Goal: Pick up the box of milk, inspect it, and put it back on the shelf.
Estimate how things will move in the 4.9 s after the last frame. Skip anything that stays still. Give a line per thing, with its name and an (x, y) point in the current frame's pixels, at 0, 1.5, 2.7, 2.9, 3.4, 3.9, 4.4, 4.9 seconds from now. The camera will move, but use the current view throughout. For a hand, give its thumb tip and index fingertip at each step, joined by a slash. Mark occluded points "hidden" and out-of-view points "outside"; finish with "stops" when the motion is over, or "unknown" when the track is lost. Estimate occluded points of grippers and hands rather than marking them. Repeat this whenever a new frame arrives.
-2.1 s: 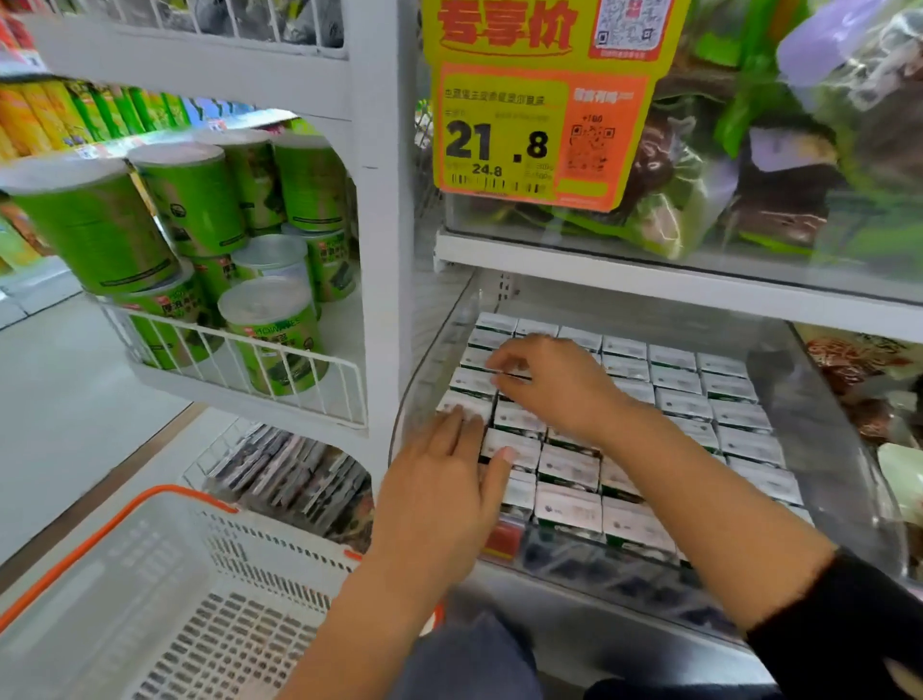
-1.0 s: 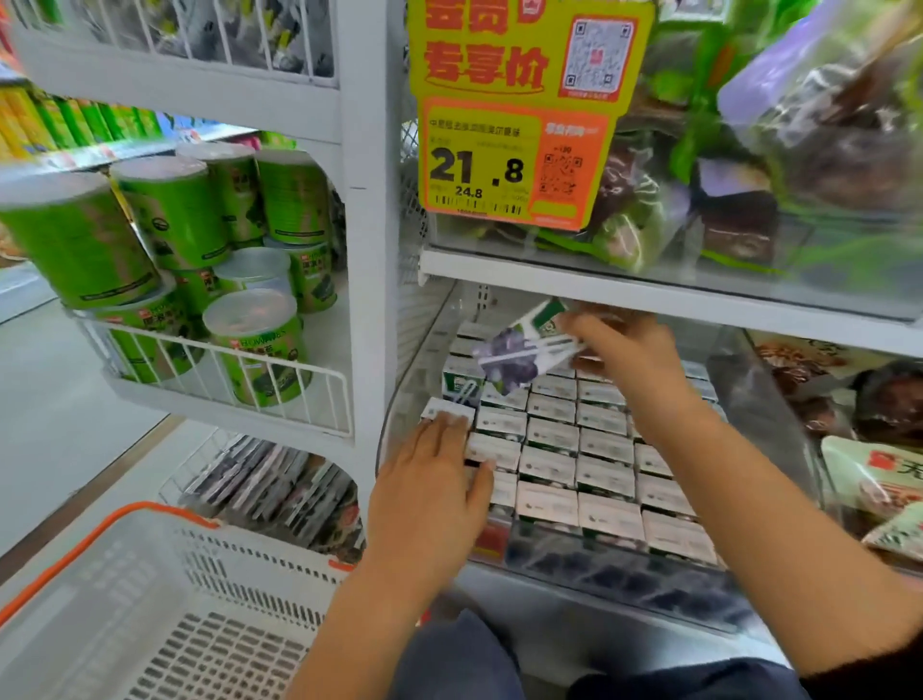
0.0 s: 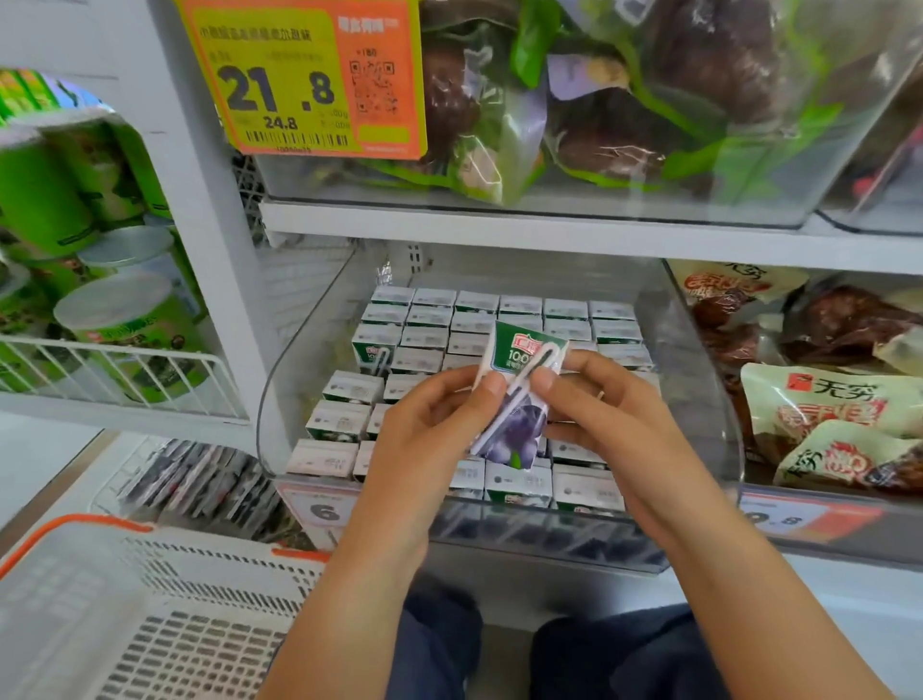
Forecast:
small white, green and purple drink carton: (516, 395) (539, 389) (543, 383) (549, 381) (529, 380) (540, 386) (533, 379) (524, 381)
left hand: (502, 378)/(512, 371) (577, 439)/(513, 322) (534, 422)/(500, 345) (551, 426)/(513, 341) (556, 426)/(494, 355) (558, 415)/(497, 335) (513, 391)/(484, 347) (514, 399)/(488, 346)
right hand: (541, 380)/(521, 361) (563, 365)/(555, 348) (563, 368)/(570, 330) (545, 385)/(579, 316) (555, 401)/(555, 321) (576, 391)/(572, 324) (561, 395)/(567, 317) (543, 408)/(553, 347)

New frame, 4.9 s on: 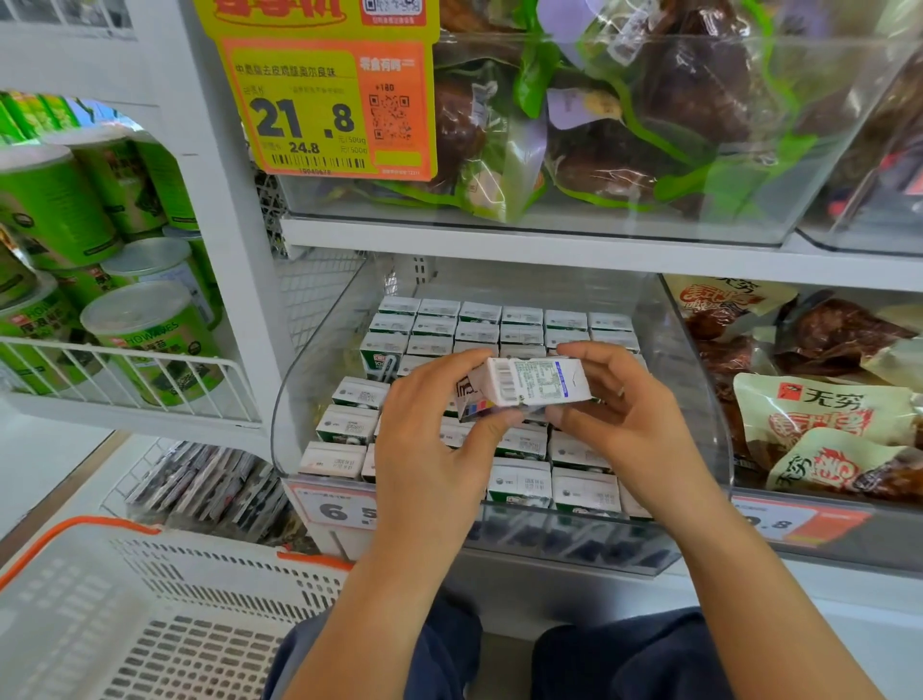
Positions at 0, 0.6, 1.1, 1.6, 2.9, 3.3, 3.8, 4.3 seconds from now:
small white, green and purple drink carton: (525, 387) (531, 394) (509, 393) (456, 353) (371, 366) stops
small white, green and purple drink carton: (382, 349) (382, 349) (382, 349) (382, 349) (382, 349) (384, 339) (381, 315) (518, 393)
left hand: (515, 403)/(491, 353) (535, 431)/(515, 353) (483, 377)/(506, 372) (299, 405)/(277, 380) (303, 418)/(285, 375) (310, 416)/(287, 373) (317, 412)/(278, 374) (499, 394)/(490, 391)
right hand: (542, 413)/(552, 355) (574, 376)/(556, 367) (530, 414)/(536, 344) (467, 364)/(486, 324) (375, 342)/(368, 334) (376, 347)/(367, 323) (380, 297)/(395, 276) (557, 356)/(561, 328)

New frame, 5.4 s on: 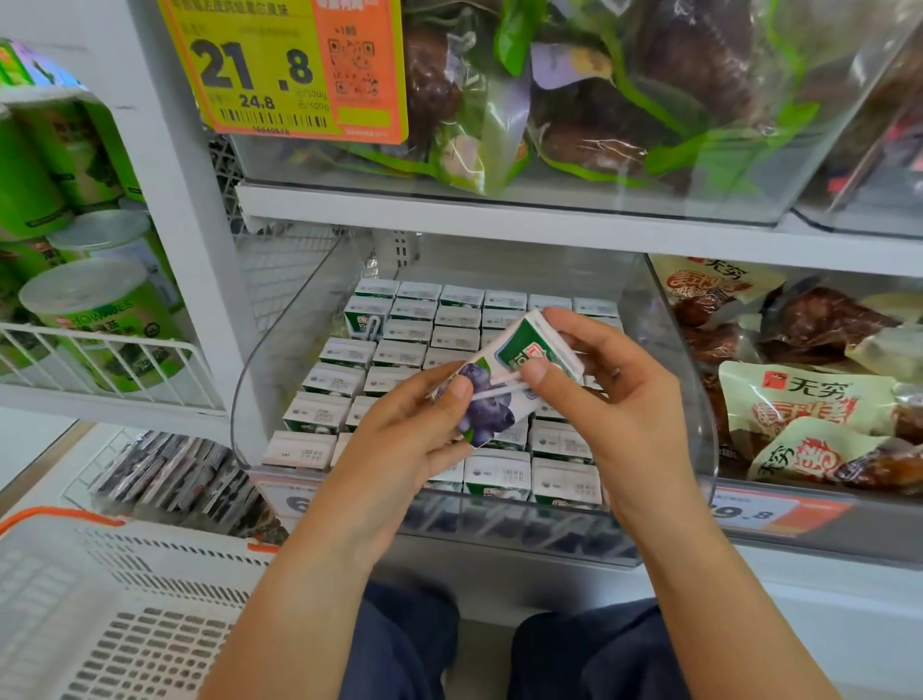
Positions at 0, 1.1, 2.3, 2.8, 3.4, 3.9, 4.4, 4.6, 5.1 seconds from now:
small white, green and purple drink carton: (508, 378) (485, 370) (483, 367) (497, 368) (493, 362) (501, 367) (488, 372) (494, 371) (472, 386)
left hand: (472, 390)/(492, 380) (487, 387)/(438, 327) (460, 389)/(441, 331) (461, 363)/(464, 335) (464, 415)/(455, 325) (483, 424)/(472, 328) (467, 420)/(468, 342) (474, 411)/(458, 323) (404, 349)/(444, 356)
right hand: (529, 371)/(539, 318) (527, 370)/(519, 325) (540, 348)/(506, 367) (542, 358)/(530, 337) (548, 365)/(536, 334) (550, 378)/(547, 332) (537, 402)/(540, 338) (548, 376)/(547, 331) (502, 415)/(507, 327)

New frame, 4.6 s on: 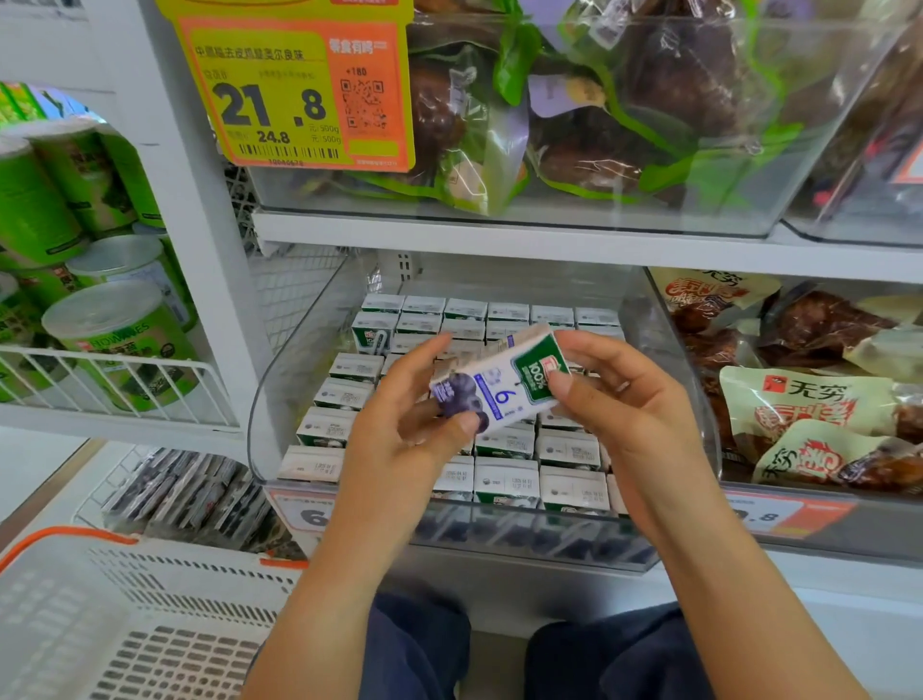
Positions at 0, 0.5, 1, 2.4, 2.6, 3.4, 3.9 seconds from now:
small white, green and purple drink carton: (500, 382) (480, 398) (407, 315) (367, 343) stops
small white, green and purple drink carton: (374, 328) (374, 328) (374, 328) (374, 328) (373, 320) (370, 290) (553, 405)
left hand: (482, 421)/(464, 338) (413, 363)/(452, 369) (296, 392)/(242, 361) (323, 400)/(262, 356) (317, 400)/(264, 358) (313, 402)/(261, 361) (500, 379)/(495, 350)
right hand: (553, 386)/(551, 343) (509, 425)/(512, 340) (413, 336)/(419, 293) (403, 302)/(400, 298) (380, 319)/(381, 308) (382, 276)/(387, 264) (569, 350)/(568, 365)

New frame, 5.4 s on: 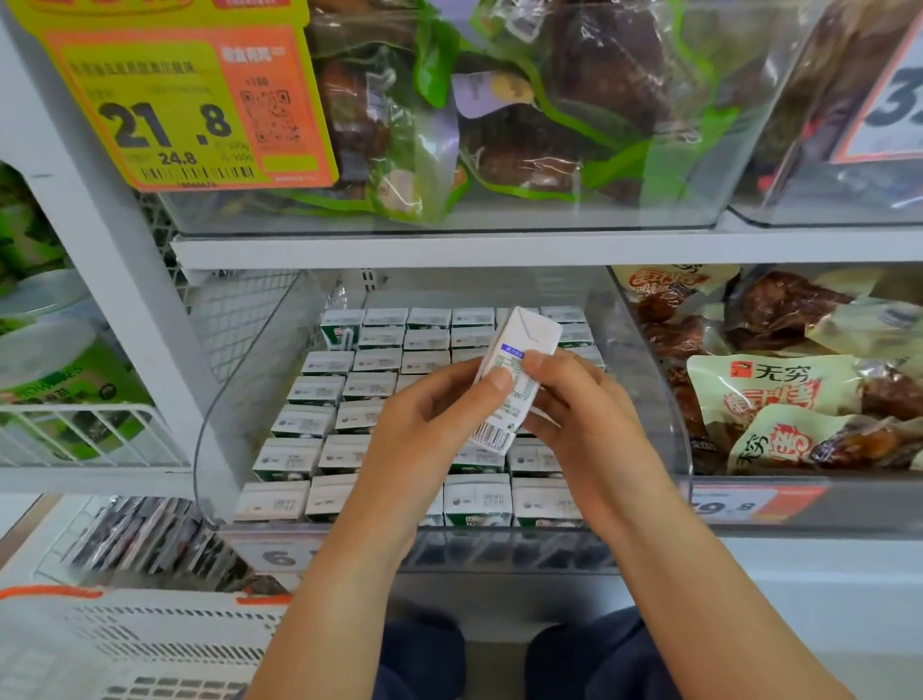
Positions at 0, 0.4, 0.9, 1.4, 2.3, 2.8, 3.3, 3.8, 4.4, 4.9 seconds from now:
small white, green and purple drink carton: (513, 380) (509, 372) (490, 372) (490, 372) (490, 365) (496, 401) (464, 368) (475, 356) (494, 344) (472, 343)
left hand: (509, 369)/(518, 350) (540, 408)/(506, 350) (489, 372)/(491, 351) (535, 403)/(482, 332) (505, 402)/(486, 332) (500, 394)/(515, 355) (427, 351)/(455, 346) (426, 344)/(482, 377) (453, 367)/(454, 364) (427, 359)/(432, 332)
right hand: (516, 360)/(499, 354) (515, 353)/(531, 347) (512, 352)/(488, 364) (510, 357)/(499, 361) (500, 398)/(495, 339) (503, 382)/(503, 355) (509, 361)/(488, 334) (496, 371)/(492, 334) (558, 331)/(515, 363) (518, 364)/(498, 338)

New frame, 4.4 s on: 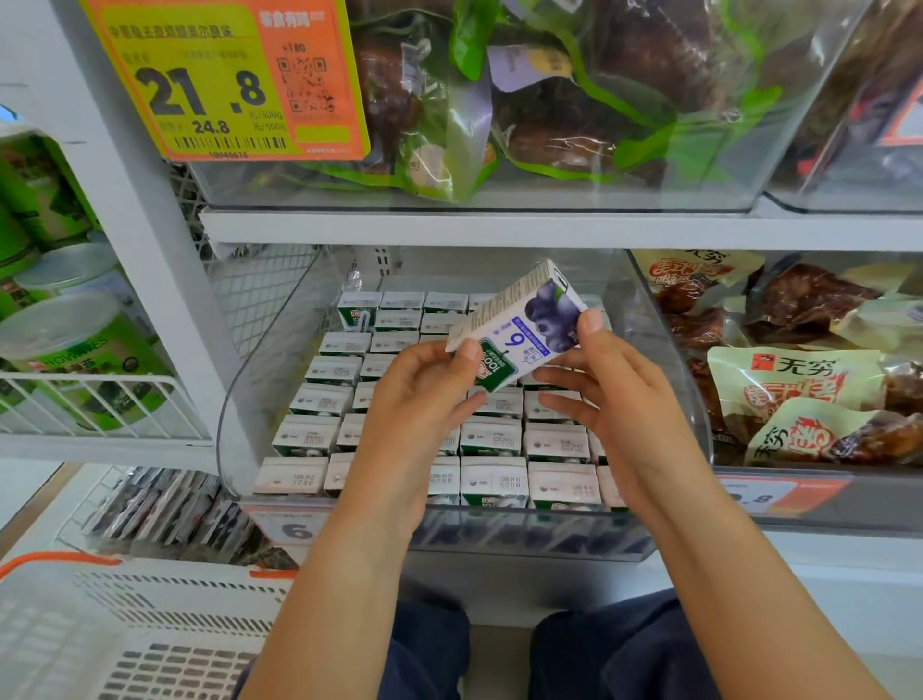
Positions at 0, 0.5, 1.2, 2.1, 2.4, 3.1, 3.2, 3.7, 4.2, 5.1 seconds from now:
small white, green and purple drink carton: (518, 326) (495, 326) (463, 361) (354, 292) (349, 306) (353, 321) stops
small white, green and purple drink carton: (358, 306) (358, 306) (358, 306) hidden hidden (359, 296) (359, 297) (356, 282) (433, 313) (497, 395)
left hand: (476, 349)/(475, 347) (449, 340)/(453, 315) (464, 379)/(458, 312) (391, 414)/(371, 362) (390, 412)/(369, 360) (386, 408)/(367, 351) (387, 407)/(366, 351) (383, 405)/(356, 355) (355, 381)/(345, 344) (499, 396)/(490, 365)
right hand: (584, 315)/(539, 346) (542, 347)/(520, 322) (458, 378)/(471, 301) (341, 286)/(350, 252) (336, 312)/(341, 278) (348, 305)/(352, 284) (345, 304)/(350, 285) (352, 281)/(353, 256) (468, 284)/(461, 275) (546, 372)/(524, 336)

